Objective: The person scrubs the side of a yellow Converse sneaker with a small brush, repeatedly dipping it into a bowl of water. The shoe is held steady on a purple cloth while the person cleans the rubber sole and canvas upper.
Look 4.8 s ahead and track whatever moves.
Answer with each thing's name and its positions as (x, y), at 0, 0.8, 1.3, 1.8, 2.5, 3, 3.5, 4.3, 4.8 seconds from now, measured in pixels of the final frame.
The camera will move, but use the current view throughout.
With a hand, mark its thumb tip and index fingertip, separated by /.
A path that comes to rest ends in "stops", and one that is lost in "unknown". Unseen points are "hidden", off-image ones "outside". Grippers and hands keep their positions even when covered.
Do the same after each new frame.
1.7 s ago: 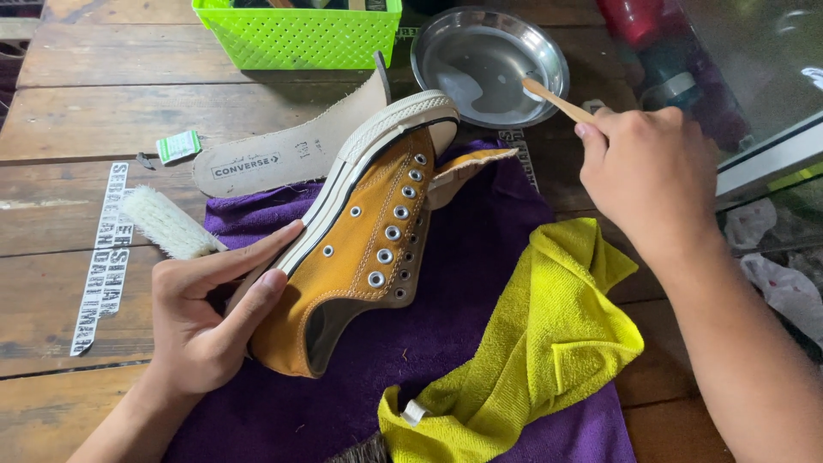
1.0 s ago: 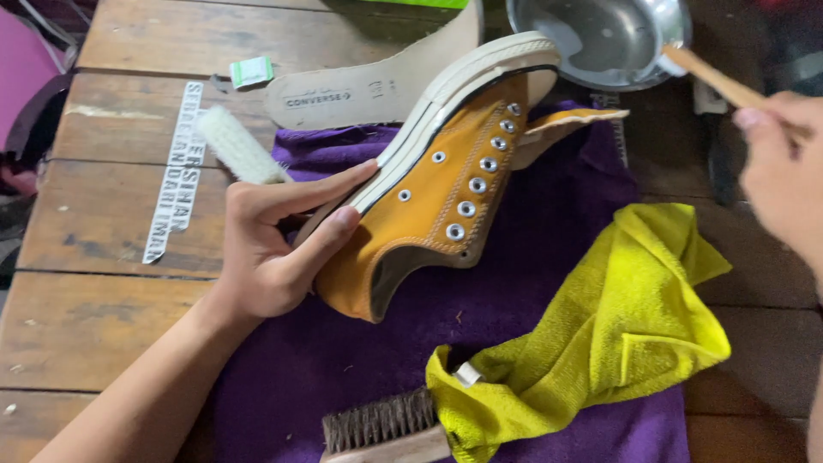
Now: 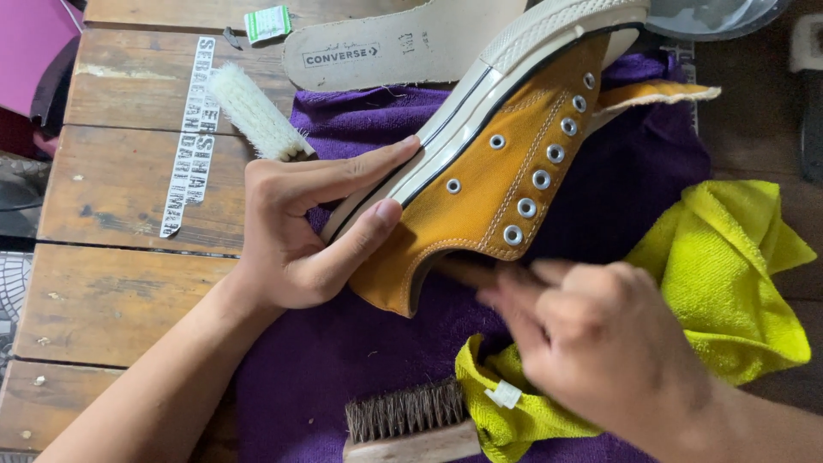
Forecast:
yellow Converse sneaker: (494, 167) (499, 168) (507, 179) (510, 182) (508, 181) (512, 184) (506, 179) stops
wooden toothbrush: (478, 277) (482, 276) (477, 305) (489, 316) (476, 321) (457, 292) (473, 311) (470, 322) (474, 275)
left hand: (395, 202)/(410, 143) (400, 203)/(418, 146) (406, 214)/(419, 150) (410, 216)/(422, 156) (407, 216)/(421, 154) (415, 221)/(430, 161) (409, 212)/(422, 151) stops
right hand: (493, 297)/(497, 296) (505, 306)/(552, 340) (506, 334)/(525, 342) (572, 373)/(534, 313) (509, 351)/(520, 319) (484, 330)/(481, 289) (546, 369)/(513, 300) (542, 377)/(507, 312) (528, 346)/(484, 280)

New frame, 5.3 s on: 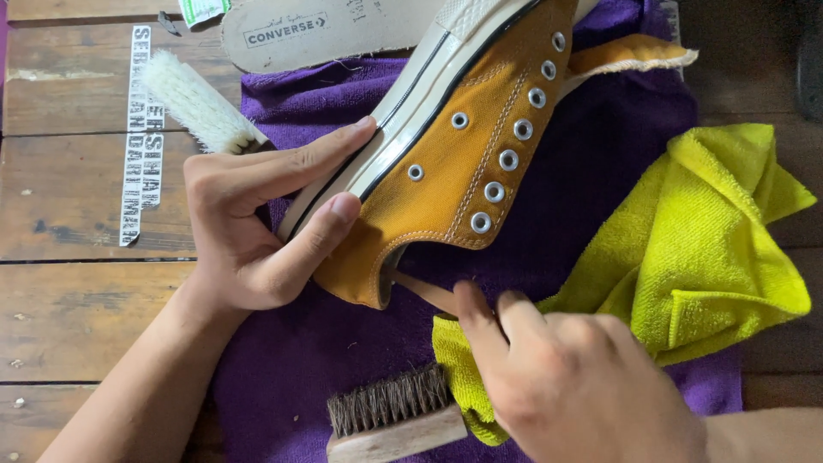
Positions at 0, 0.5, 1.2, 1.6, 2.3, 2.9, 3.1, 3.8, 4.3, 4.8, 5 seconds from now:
yellow Converse sneaker: (457, 147) (450, 142) (449, 140) (452, 141) (451, 140) (443, 126) (431, 126) (422, 123) (423, 132) (429, 139) (448, 113)
wooden toothbrush: (437, 297) (444, 250) (429, 275) (454, 252) (449, 295) (437, 257) (448, 256) (475, 251) (484, 255) (461, 260) (459, 252)
left hand: (352, 195)/(365, 127) (344, 193)/(358, 126) (346, 191)/(361, 124) (348, 191)/(362, 125) (345, 191)/(359, 124) (337, 176)/(352, 108) (329, 172)/(345, 106) (325, 174)/(342, 106) (323, 183)/(339, 113) (325, 185)/(342, 116) (337, 163)/(353, 93)
right hand: (504, 350)/(462, 281) (497, 304)/(456, 247) (492, 327)/(455, 265) (534, 314)/(483, 251) (531, 356)/(482, 276) (465, 315)/(464, 249) (487, 337)/(479, 233) unknown

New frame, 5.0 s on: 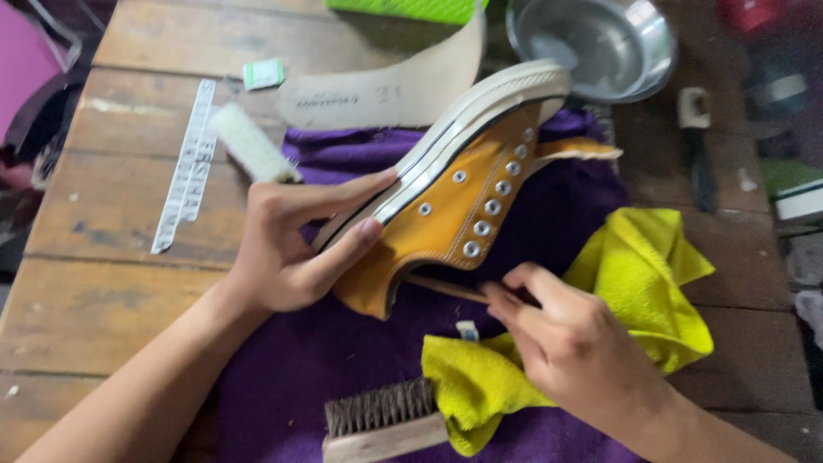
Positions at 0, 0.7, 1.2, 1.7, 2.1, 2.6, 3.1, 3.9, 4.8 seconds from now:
wooden toothbrush: (458, 292) (459, 282) (446, 290) (431, 291) (432, 284) (443, 307) (439, 280) (440, 314) (436, 303)
left hand: (376, 222)/(390, 176) (373, 225)/(386, 180) (373, 234)/(384, 185) (379, 239)/(387, 190) (377, 238)/(386, 190) stops
right hand: (498, 315)/(484, 295) (492, 297)/(488, 289) (469, 315)/(469, 297) (455, 319)/(462, 314) (453, 309)/(479, 317) (462, 329)/(487, 332) (459, 313)/(482, 318) (464, 342)/(470, 332) (453, 328)/(470, 305)

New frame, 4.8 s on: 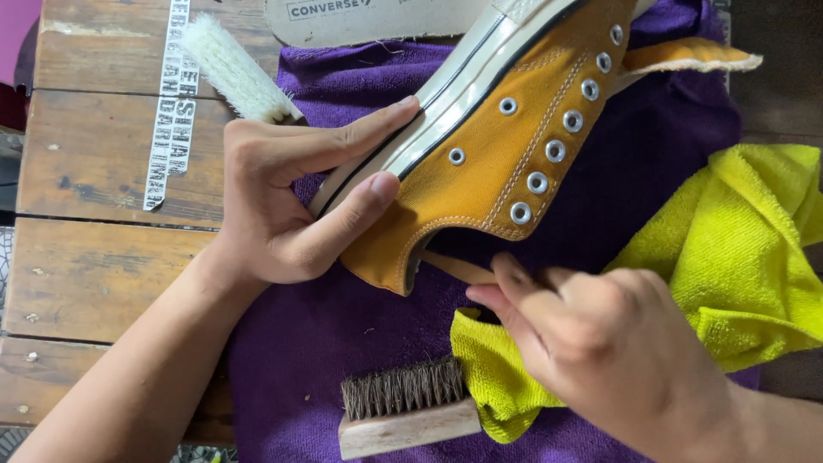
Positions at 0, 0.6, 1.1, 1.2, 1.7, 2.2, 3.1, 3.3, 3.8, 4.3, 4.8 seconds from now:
yellow Converse sneaker: (503, 131) (495, 135) (500, 138) (504, 140) (497, 130) (490, 137) (491, 132) (493, 137) (486, 129) (490, 138) (489, 139)
wooden toothbrush: (467, 271) (469, 244) (488, 272) (474, 250) (484, 260) (458, 293) (464, 258) (451, 264) (457, 246) (455, 295) (459, 248)
left hand: (393, 176)/(411, 104) (385, 177)/(405, 110) (390, 185)/(405, 111) (393, 185)/(408, 111) (386, 176)/(405, 108) (382, 182)/(401, 113) stops
right hand: (485, 293)/(508, 267) (475, 288)/(499, 275) (510, 304)/(541, 294) (490, 288)/(552, 321) (508, 296)/(557, 317) (568, 363)/(472, 275) (545, 336)/(478, 255) (532, 338)/(468, 260) (539, 334)/(472, 250) (548, 363)/(468, 281) (541, 335)/(470, 251)

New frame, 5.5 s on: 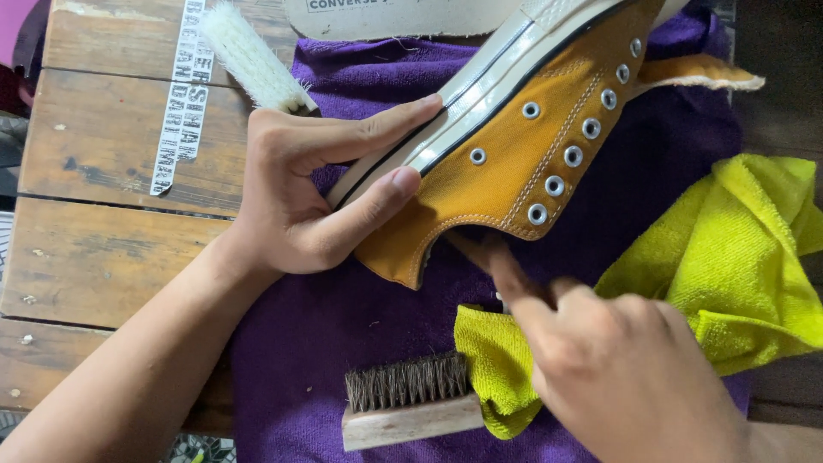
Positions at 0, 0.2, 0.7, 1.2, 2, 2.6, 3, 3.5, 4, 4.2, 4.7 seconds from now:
wooden toothbrush: (471, 250) (482, 285) (468, 253) (468, 257) (471, 262) (468, 249) (474, 279) (470, 257) (471, 246) (471, 260) (469, 253)
right hand: (558, 337)/(492, 253) (580, 361)/(506, 270) (528, 321)/(484, 252) (542, 327)/(491, 250) (550, 337)/(491, 254) (547, 333)/(490, 252) (557, 345)/(498, 262) (543, 338)/(487, 263) (549, 334)/(495, 252) (544, 337)/(483, 256) (545, 333)/(485, 249)

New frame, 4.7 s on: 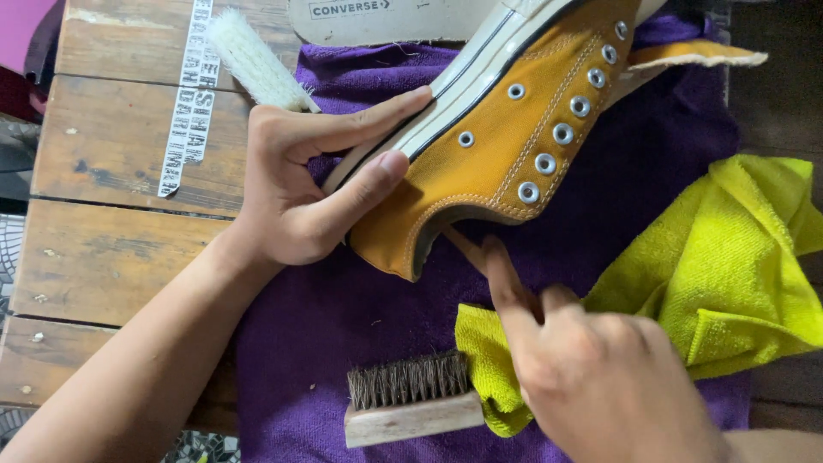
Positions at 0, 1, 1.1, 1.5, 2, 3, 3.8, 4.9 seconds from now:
yellow Converse sneaker: (511, 117) (521, 131) (511, 119) (515, 128) (526, 140) (520, 139) (527, 145) (525, 145)
wooden toothbrush: (469, 251) (471, 241) (470, 279) (470, 292) (465, 251) (464, 283) (466, 268) (473, 255)
left hand: (408, 162)/(429, 99) (414, 171)/(433, 106) (406, 161)/(428, 101) (410, 169)/(427, 107) (418, 181)/(435, 112) (417, 181)/(431, 112) (422, 187)/(438, 119) (423, 188)/(441, 120)
right hand: (545, 329)/(486, 246) (534, 321)/(489, 253) (544, 344)/(490, 262) (544, 344)/(488, 270) (523, 322)/(485, 262) (540, 340)/(492, 267) (536, 331)/(485, 262) (538, 329)/(488, 258)

